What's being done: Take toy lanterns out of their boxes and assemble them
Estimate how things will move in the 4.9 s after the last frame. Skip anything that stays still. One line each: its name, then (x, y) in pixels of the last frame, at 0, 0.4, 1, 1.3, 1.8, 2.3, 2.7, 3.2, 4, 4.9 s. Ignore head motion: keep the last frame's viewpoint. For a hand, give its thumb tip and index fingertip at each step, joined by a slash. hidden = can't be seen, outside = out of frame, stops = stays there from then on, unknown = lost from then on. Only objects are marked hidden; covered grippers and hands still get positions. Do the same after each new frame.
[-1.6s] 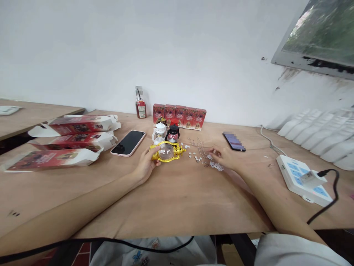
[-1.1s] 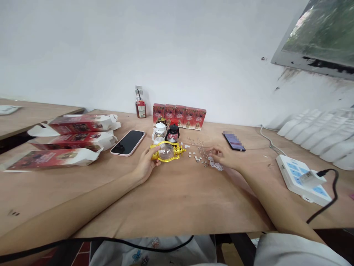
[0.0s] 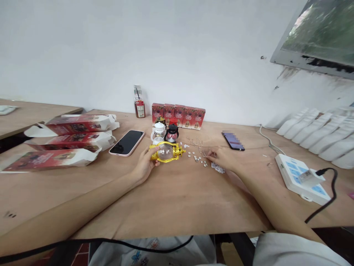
pile of small white plastic pieces: (218, 168) (218, 168) (218, 168) (218, 168) (218, 168) (218, 168) (218, 168) (218, 168) (217, 162) (208, 153)
bunch of thin metal clips: (205, 153) (205, 153) (204, 152) (204, 152) (204, 152) (210, 146) (199, 141) (193, 141) (201, 145) (201, 145)
right hand: (208, 156)/(209, 158) (209, 155)/(209, 157) (207, 153)/(206, 148) (209, 157)/(206, 149) (212, 155)/(206, 150) (213, 151)/(211, 143) (203, 142)/(200, 138) (199, 146)/(192, 141) (212, 161)/(212, 150) (203, 173)/(203, 159)

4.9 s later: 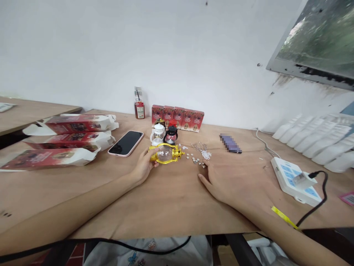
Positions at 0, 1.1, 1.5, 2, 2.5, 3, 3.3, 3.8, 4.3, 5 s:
gold toy lantern: (166, 154) (166, 154) (166, 154) (166, 154) (166, 154) (150, 142) (161, 161) (165, 166) stops
bunch of silver button batteries: (196, 160) (191, 154) (190, 155) (190, 154) (193, 158) stops
left hand: (160, 149)/(157, 151) (161, 149)/(158, 150) (160, 149)/(158, 150) (161, 149)/(158, 150) (161, 149)/(158, 150) (161, 148)/(148, 137) (165, 162)/(166, 151) (168, 168)/(172, 160) stops
right hand: (201, 175)/(201, 161) (187, 152)/(188, 155) (195, 151)/(189, 147) (191, 150)/(184, 145) (190, 151)/(180, 150) (187, 154)/(185, 144) (173, 170)/(171, 163) (176, 164)/(174, 166) (194, 145)/(194, 147) (177, 164)/(176, 163)

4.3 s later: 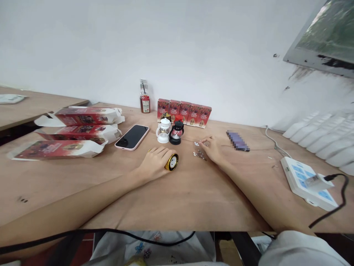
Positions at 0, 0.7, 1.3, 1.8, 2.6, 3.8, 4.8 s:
right hand: (200, 141)/(200, 143) (183, 160)/(182, 159) (177, 168)/(177, 168) (179, 169)/(178, 173) (181, 165)/(182, 171) (179, 165)/(177, 164) (180, 163)/(181, 168)

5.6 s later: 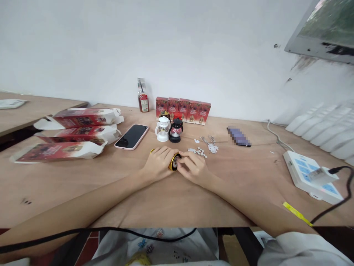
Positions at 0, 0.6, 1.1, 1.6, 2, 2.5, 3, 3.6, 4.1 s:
right hand: (181, 161)/(180, 165) (181, 162)/(181, 168) (181, 161)/(181, 167) (179, 163)/(177, 163) (179, 162)/(176, 162) (179, 162)/(177, 161) (178, 160)/(178, 160) (180, 159)/(180, 159) (201, 149)/(201, 148)

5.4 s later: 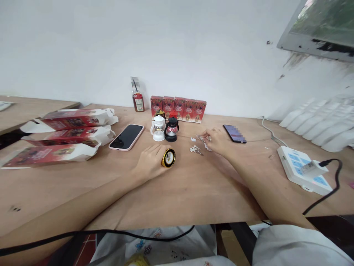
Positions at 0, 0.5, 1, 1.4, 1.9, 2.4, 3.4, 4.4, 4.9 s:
gold toy lantern: (167, 157) (167, 157) (167, 157) (167, 158) (167, 162) (164, 156) (149, 133) stops
left hand: (170, 161)/(170, 152) (170, 160)/(170, 152) (170, 161)/(170, 152) (171, 161)/(171, 152) (172, 162)/(173, 154) (166, 159)/(168, 150) (159, 148)/(162, 150) (164, 156)/(160, 158) (163, 157)/(161, 159)
right hand: (205, 139)/(202, 137) (213, 136)/(209, 135) (213, 136)/(208, 137) (188, 149)/(186, 149) (173, 161)/(173, 163) (185, 150)/(185, 152) (187, 150)/(188, 150) (207, 114)/(208, 107) (201, 114)/(204, 105)

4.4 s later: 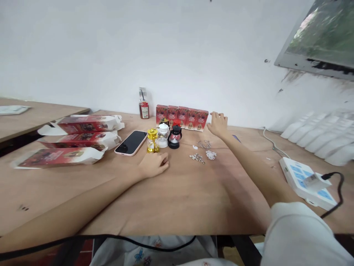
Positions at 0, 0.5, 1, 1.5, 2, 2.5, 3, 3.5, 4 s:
red lantern box: (202, 121) (203, 122) (197, 125) (170, 156) (166, 166) (165, 169) (163, 167) (163, 166) (165, 164)
left hand: (167, 163)/(163, 165) (167, 163)/(164, 165) (170, 167)/(167, 161) (160, 162)/(159, 156) (155, 174)/(160, 152) (152, 177)/(159, 156) (150, 174)/(158, 155) (150, 173)/(157, 156) (151, 166)/(157, 147)
right hand: (210, 124)/(211, 116) (204, 123)/(207, 115) (205, 135)/(212, 125) (181, 170)/(183, 158) (180, 182)/(182, 164) (182, 186)/(180, 166) (187, 179)/(182, 179) (186, 175)/(183, 176) (186, 173)/(183, 168)

